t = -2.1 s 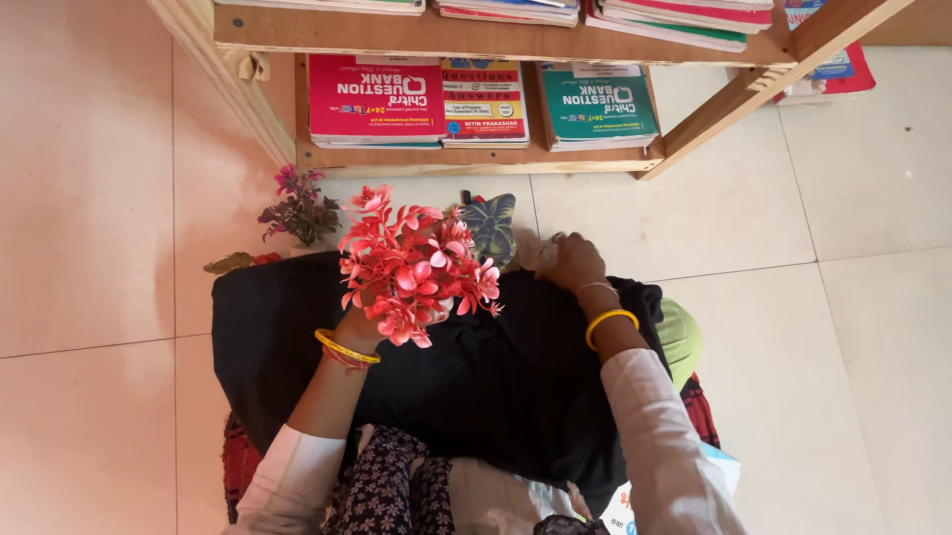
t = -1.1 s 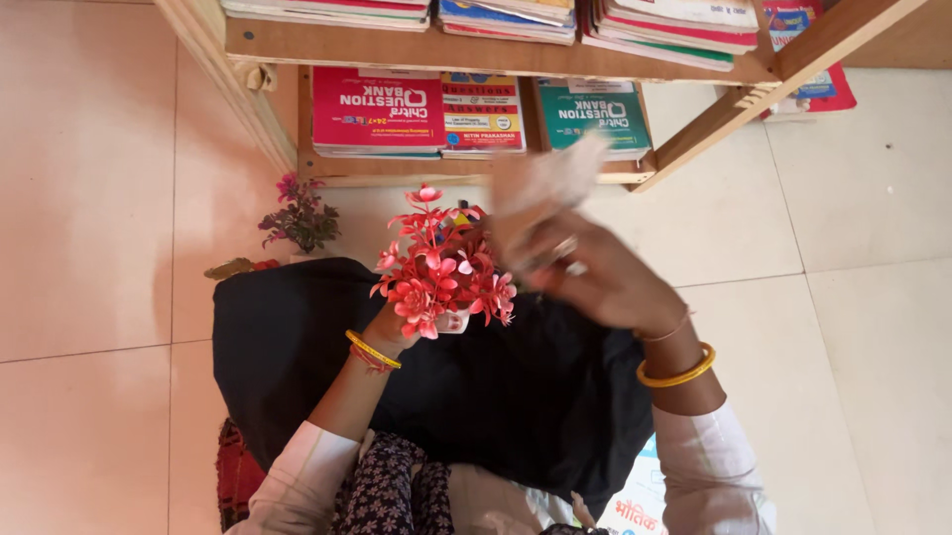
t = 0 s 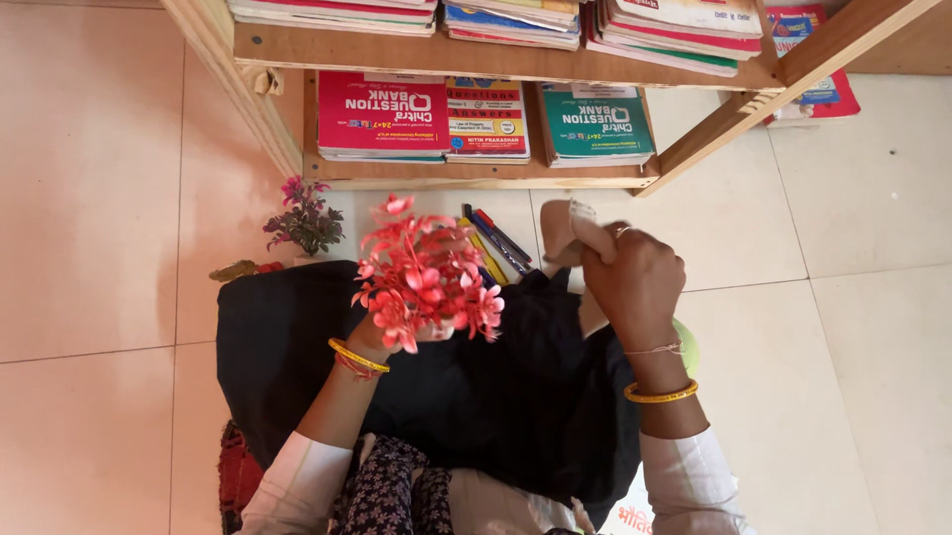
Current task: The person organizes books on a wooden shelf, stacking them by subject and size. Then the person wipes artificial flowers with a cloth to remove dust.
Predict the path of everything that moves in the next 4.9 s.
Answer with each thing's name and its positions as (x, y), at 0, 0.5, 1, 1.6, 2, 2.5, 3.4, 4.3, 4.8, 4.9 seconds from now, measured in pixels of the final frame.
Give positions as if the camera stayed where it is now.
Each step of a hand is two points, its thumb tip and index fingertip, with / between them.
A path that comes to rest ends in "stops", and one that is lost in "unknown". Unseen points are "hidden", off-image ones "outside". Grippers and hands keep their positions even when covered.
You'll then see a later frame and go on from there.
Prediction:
coral-red artificial flowers in white pot: (425, 276) (453, 282) (470, 289) (509, 303) (501, 273) (528, 281) (476, 285) (467, 278) (469, 300) (469, 304)
beige dusting cloth with leaf pattern: (576, 245) (556, 319) (588, 285) (537, 244) (579, 290) (546, 229) (572, 276) (553, 300) (465, 287) (479, 295)
left hand: (440, 299)/(411, 255) (455, 309)/(436, 259) (470, 325)/(455, 266) (518, 337)/(494, 244) (507, 309)/(440, 215) (525, 329)/(502, 238) (492, 286)/(469, 244) (491, 286)/(474, 252) (498, 308)/(492, 285) (502, 313)/(496, 299)
right hand: (588, 242)/(602, 238) (560, 295)/(546, 273) (627, 263)/(603, 221) (548, 235)/(521, 238) (610, 253)/(569, 231) (573, 252)/(529, 232) (609, 257)/(606, 227) (613, 273)/(603, 242) (453, 304)/(452, 281) (478, 269)/(469, 269)

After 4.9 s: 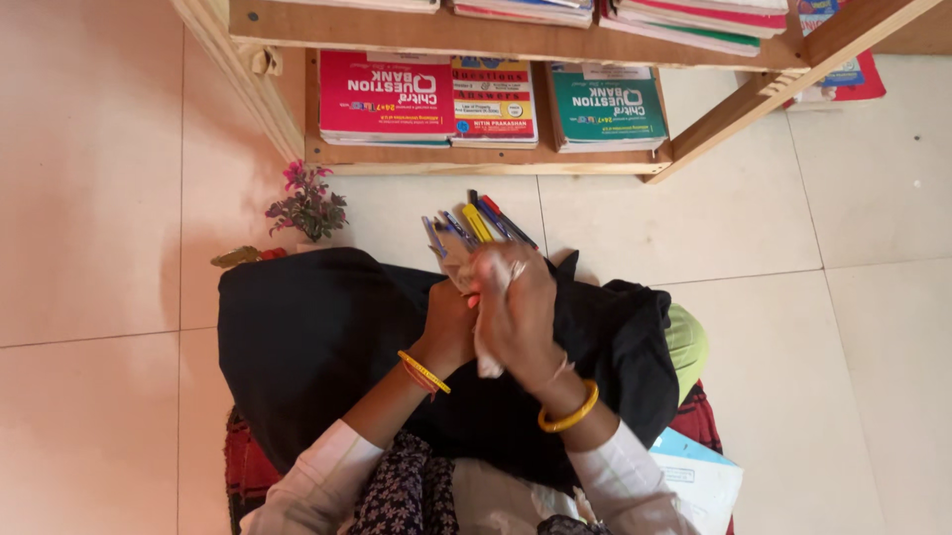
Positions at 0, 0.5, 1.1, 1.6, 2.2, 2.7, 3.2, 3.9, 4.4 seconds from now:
coral-red artificial flowers in white pot: (473, 299) (488, 287) (497, 281) (488, 288) (507, 232) (518, 238) (512, 239) (510, 248) (520, 239)
beige dusting cloth with leaf pattern: (483, 290) (594, 282) (529, 254) (562, 282) (556, 266) (532, 297) (579, 232) (516, 315) hidden
left hand: (507, 308)/(501, 294) (508, 289)/(493, 258) (508, 282)/(491, 257) (521, 287)/(492, 243) (529, 285)/(459, 179) (513, 287)/(503, 228) (484, 246)/(490, 216) (503, 278)/(492, 206) (500, 289)/(515, 251)
right hand: (482, 264)/(474, 264) (592, 278)/(580, 255) (529, 286)/(520, 250) (609, 274)/(598, 245) (513, 252)/(535, 219) (545, 242)/(533, 225) (599, 222)/(573, 197) (534, 261)/(543, 241) (519, 284)/(534, 250)

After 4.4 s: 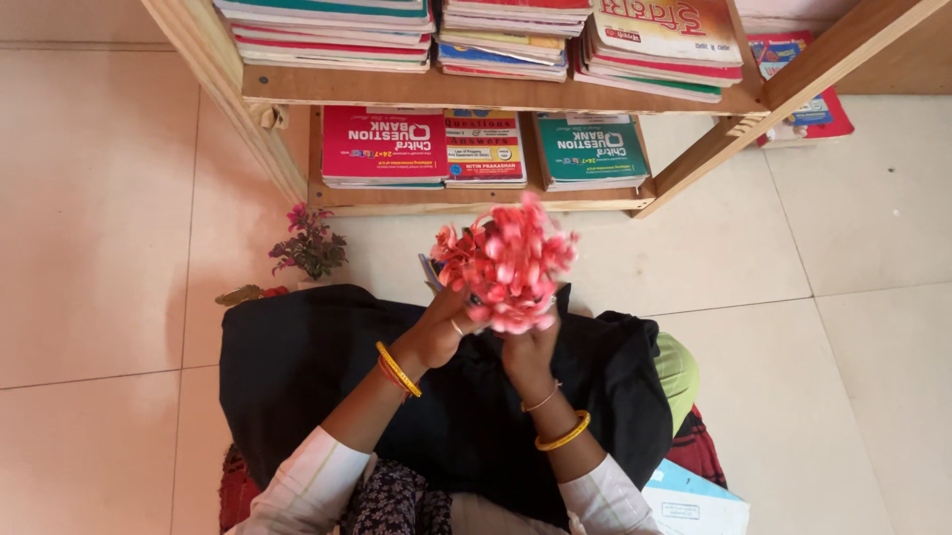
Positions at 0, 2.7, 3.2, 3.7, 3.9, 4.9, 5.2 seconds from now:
beige dusting cloth with leaf pattern: hidden (526, 267) (528, 271) (514, 282) (511, 280) (487, 282) (483, 284)
magenta and dark green artificial plant: (309, 245) (309, 245) (309, 245) (309, 245) (309, 245) (309, 245) (312, 226)
right hand: (509, 305)/(521, 273) (520, 263)/(520, 254) (521, 265)/(520, 256) (504, 280)/(501, 270) (502, 279)/(500, 267) (480, 282)/(481, 271) (474, 282)/(473, 272)

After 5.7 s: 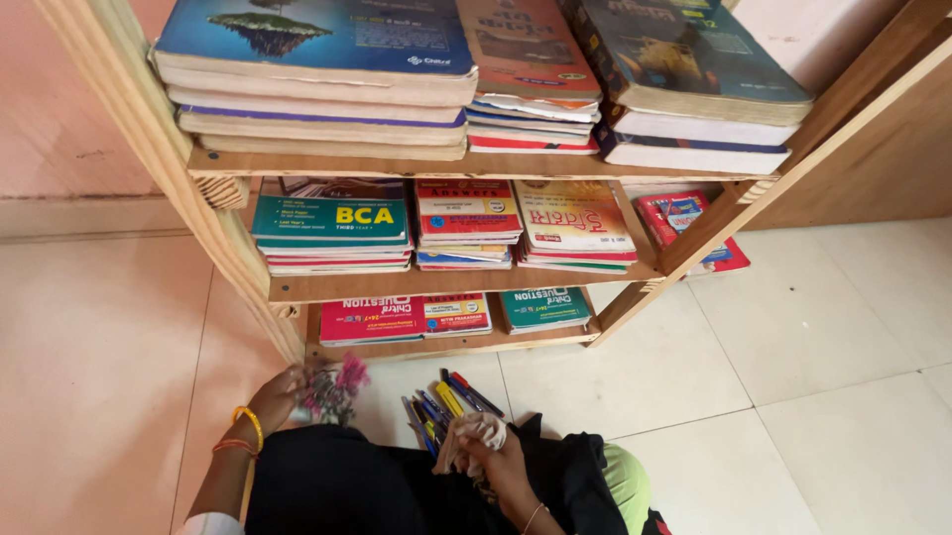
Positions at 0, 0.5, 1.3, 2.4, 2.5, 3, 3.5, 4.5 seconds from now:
beige dusting cloth with leaf pattern: (472, 440) (496, 364) (516, 369) (481, 370) (494, 349) (603, 320) (739, 329) (522, 316)
magenta and dark green artificial plant: (332, 391) (456, 329) (438, 344) (464, 340) (465, 347) (468, 383) (412, 369) (491, 379)
left hand: (309, 386)/(313, 377) (461, 364)/(452, 346) (467, 378)/(464, 354) (509, 394)/(495, 329) (501, 404)/(508, 354) (502, 397)/(479, 330) (438, 357)/(435, 345) (493, 389)/(477, 327)
right hand: (465, 438)/(463, 426) (476, 369)/(466, 353) (524, 360)/(509, 351) (499, 365)/(503, 317) (488, 348)/(501, 317) (632, 295)/(604, 294) (774, 316)/(758, 306) (563, 308)/(516, 307)

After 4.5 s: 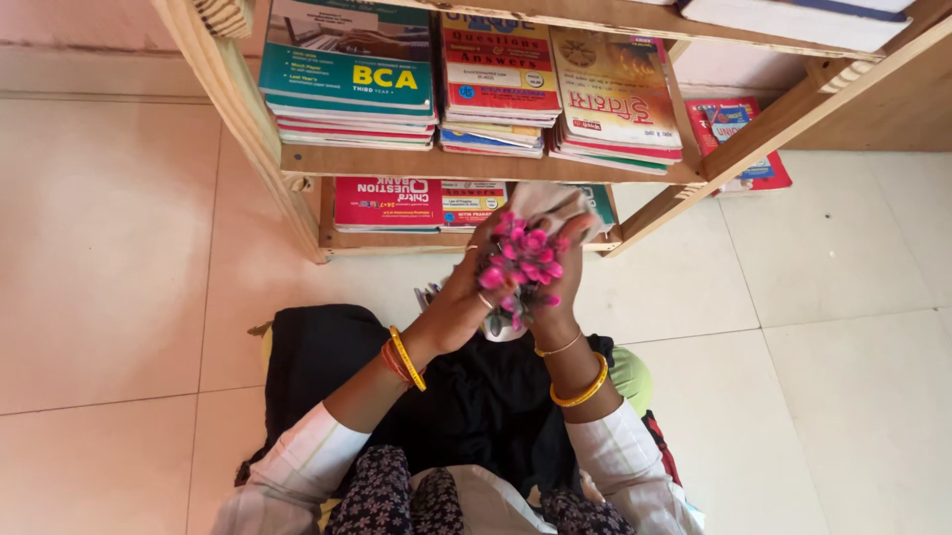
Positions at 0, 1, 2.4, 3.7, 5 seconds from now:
beige dusting cloth with leaf pattern: (547, 215) (519, 243) (539, 262) (522, 275) (516, 271)
magenta and dark green artificial plant: (519, 265) (493, 275) (488, 278) (504, 247) (483, 253)
left hand: (511, 284)/(500, 218) (529, 321)/(508, 223) (485, 273)/(507, 248) (512, 309)/(500, 203) (484, 329)/(493, 219)
right hand: (595, 210)/(541, 206) (514, 238)/(508, 236) (533, 258)/(534, 240) (539, 267)/(555, 221) (506, 272)/(522, 240)

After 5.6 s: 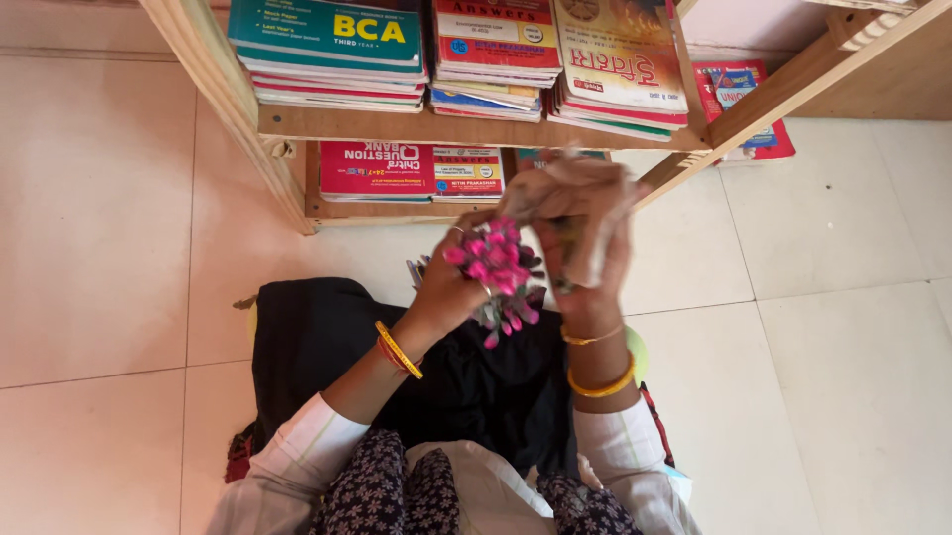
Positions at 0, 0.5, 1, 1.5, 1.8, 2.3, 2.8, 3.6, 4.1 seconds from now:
beige dusting cloth with leaf pattern: (577, 208) (530, 214) (582, 231) (582, 232) (514, 269) (556, 286) (536, 284) (534, 269) (581, 272)
magenta and dark green artificial plant: (498, 270) (496, 261) (499, 254) (499, 275) (463, 268) (461, 241) (536, 243) (513, 248) (530, 256)
left hand: (518, 280)/(500, 214) (506, 276)/(503, 236) (502, 261)/(490, 222) (505, 273)/(501, 254) (499, 269)/(484, 243) (472, 244)/(441, 187) (483, 308)/(488, 223) (502, 308)/(511, 239) (514, 294)/(477, 221)
right hand: (641, 195)/(572, 162) (520, 199)/(529, 189) (628, 221)/(585, 193) (626, 230)/(596, 199) (503, 281)/(496, 249) (577, 278)/(567, 256) (536, 249)/(553, 219) (512, 251)/(518, 235) (635, 214)/(591, 210)

